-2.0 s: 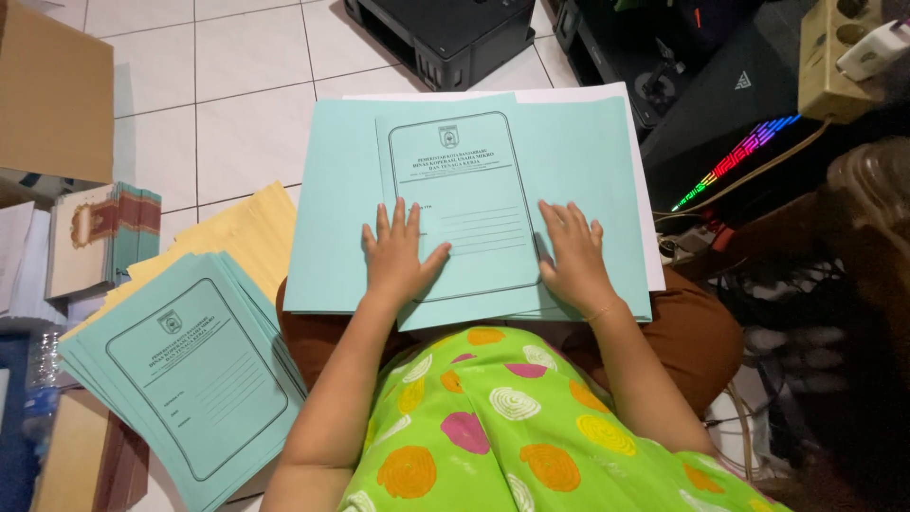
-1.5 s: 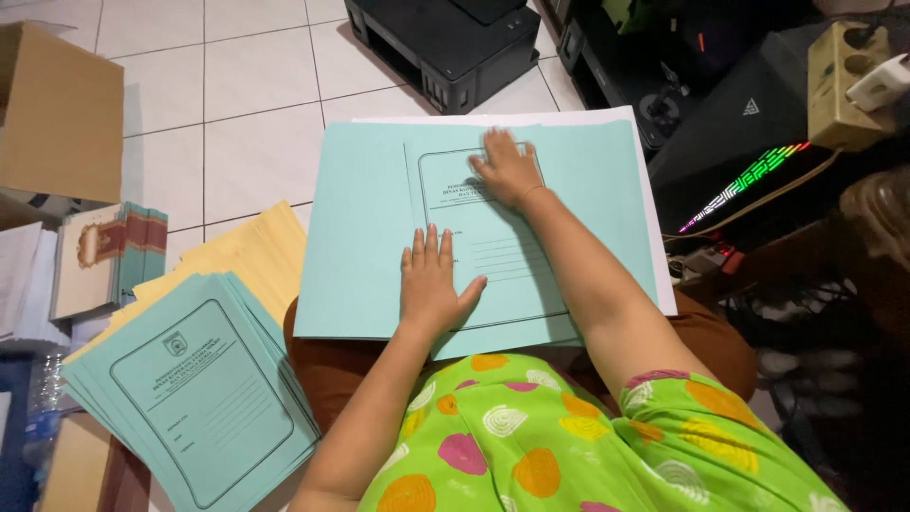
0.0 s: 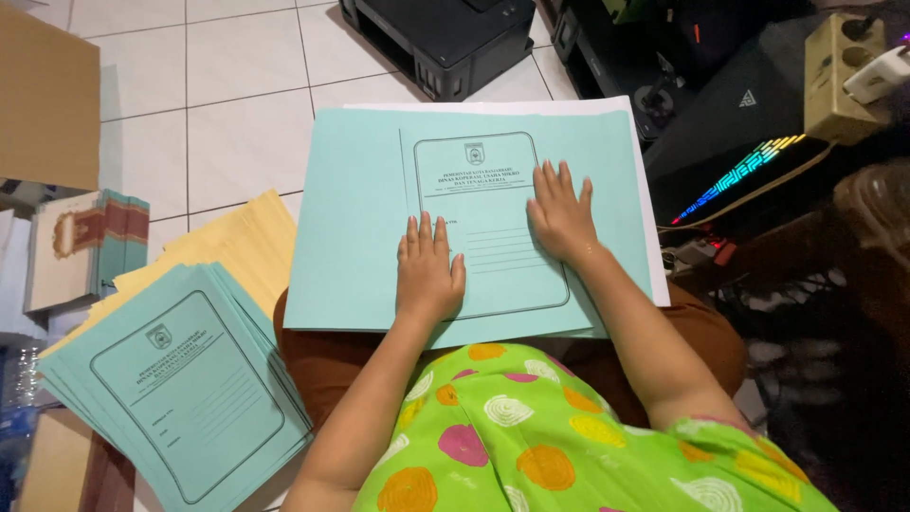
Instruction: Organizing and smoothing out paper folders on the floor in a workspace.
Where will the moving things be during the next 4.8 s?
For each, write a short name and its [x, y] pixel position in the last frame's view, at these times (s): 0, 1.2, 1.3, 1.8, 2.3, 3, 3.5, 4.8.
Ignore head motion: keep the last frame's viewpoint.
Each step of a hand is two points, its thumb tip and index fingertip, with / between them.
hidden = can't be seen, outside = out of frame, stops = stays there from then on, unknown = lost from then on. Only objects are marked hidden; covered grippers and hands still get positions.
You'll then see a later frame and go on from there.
left hand: [458, 255]/[440, 221] [456, 254]/[437, 220] [456, 255]/[436, 221] [509, 163]/[479, 131] [462, 243]/[423, 214] [510, 181]/[498, 150] [450, 209]/[421, 183] [460, 238]/[426, 207]
right hand: [530, 199]/[536, 172] [516, 165]/[523, 141] [522, 209]/[527, 182] [541, 287]/[541, 250] stops

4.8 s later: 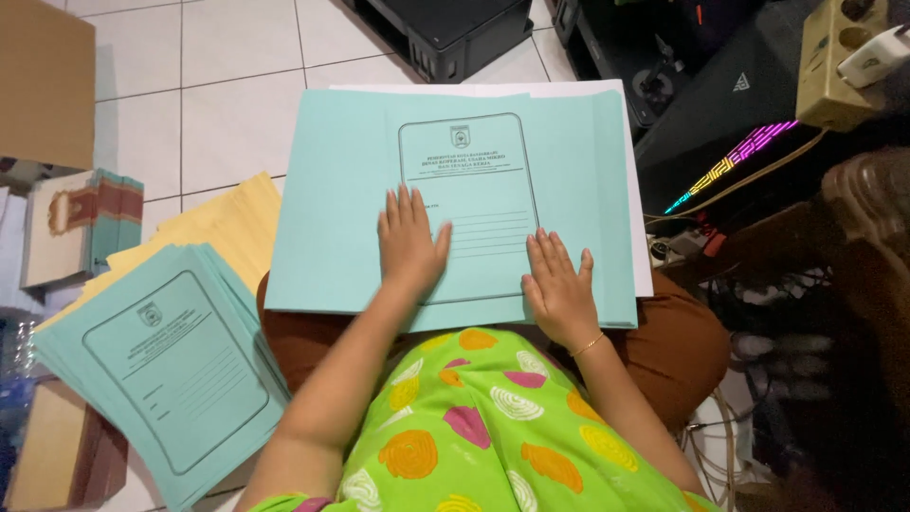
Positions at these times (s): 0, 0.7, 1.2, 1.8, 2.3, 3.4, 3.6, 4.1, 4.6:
light blue printed paper folder: [468, 208] [447, 213] [174, 327] [193, 365] [206, 353] stops
light blue printed paper folder: [336, 199] [336, 199] [336, 199] [336, 199] [336, 199] [465, 191] [460, 190] [451, 196] [463, 194]
left hand: [450, 225]/[415, 194] [387, 311]/[365, 286] [147, 459]/[121, 433] [188, 459]/[160, 476] outside [454, 216]/[428, 185] [454, 214]/[427, 177] [465, 222]/[434, 186] [466, 223]/[434, 187]
right hand: [525, 276]/[527, 239] [546, 273]/[555, 246] [265, 318]/[260, 311] [264, 365]/[275, 353] [585, 234]/[596, 211] [620, 224]/[633, 191] [614, 212]/[620, 184] [541, 123]/[580, 105] [546, 200]/[573, 172]

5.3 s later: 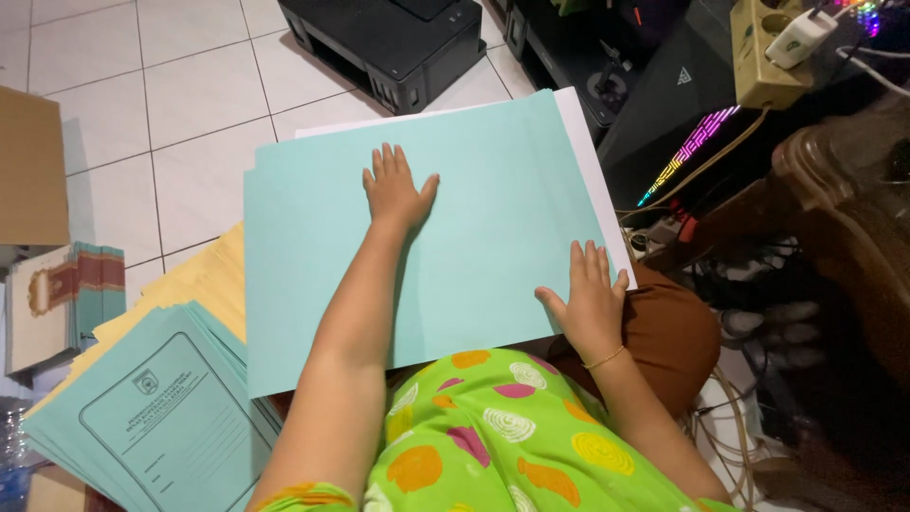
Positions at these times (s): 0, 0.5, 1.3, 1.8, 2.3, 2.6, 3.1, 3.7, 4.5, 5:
light blue printed paper folder: [419, 245] [406, 242] [405, 241] [413, 243] [389, 237] [377, 233] [424, 235] [445, 223] stops
left hand: [437, 175]/[398, 151] [450, 274]/[408, 237] [450, 231]/[401, 204] [462, 258]/[428, 220] [222, 331]/[203, 340] [207, 310]/[211, 317] [365, 231]/[404, 215] [452, 259]/[413, 225] [447, 254]/[411, 224] [444, 256]/[411, 224]
right hand: [536, 287]/[576, 244] [524, 277]/[545, 236] [510, 242]/[539, 206] [538, 301]/[559, 261] [499, 281]/[522, 245] [497, 283]/[502, 249] [531, 238]/[530, 204] [537, 251]/[531, 204] [466, 189]/[481, 157] [466, 289]/[459, 250]

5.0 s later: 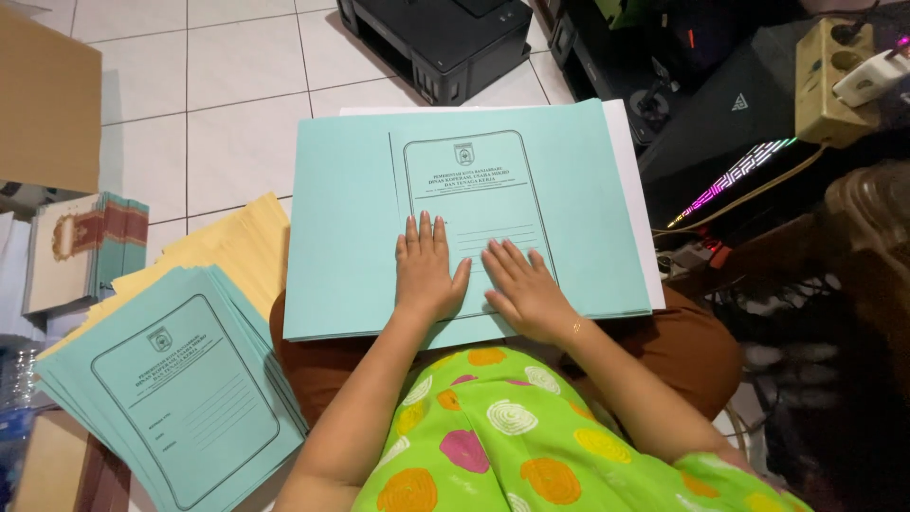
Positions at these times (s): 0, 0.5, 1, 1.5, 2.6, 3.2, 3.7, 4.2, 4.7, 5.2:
left hand: [468, 258]/[438, 222] [464, 258]/[437, 222] [467, 257]/[438, 220] [463, 252]/[436, 219] [440, 199]/[403, 180] [514, 256]/[505, 219] [445, 159]/[414, 135] [498, 314]/[479, 264] [503, 178]/[490, 140] [449, 209]/[408, 186]
right hand: [487, 293]/[483, 254] [486, 143]/[499, 121] [527, 284]/[539, 249] [452, 186]/[446, 160] [520, 239]/[527, 209] stops

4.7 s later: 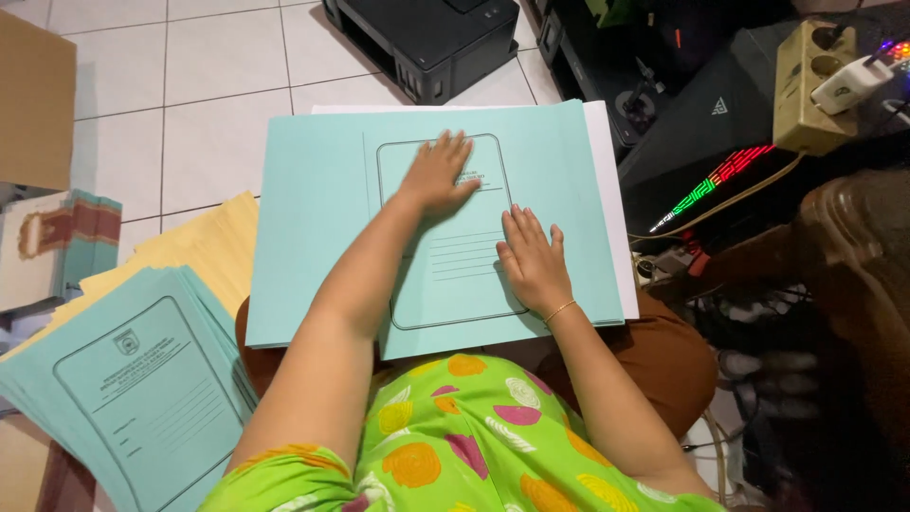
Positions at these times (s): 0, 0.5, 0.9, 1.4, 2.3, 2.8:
light blue printed paper folder: [449, 232] [447, 232] [451, 238] [428, 240] [130, 404] [131, 411]
left hand: [481, 182]/[469, 144] [425, 214]/[384, 190] [403, 329]/[386, 300] [378, 340]/[366, 316] outside [288, 324]/[256, 297]
right hand: [499, 243]/[504, 215] [494, 245]/[500, 217] [534, 248]/[532, 226] [532, 315]/[542, 288] [226, 449]/[237, 413] [428, 300]/[418, 271]

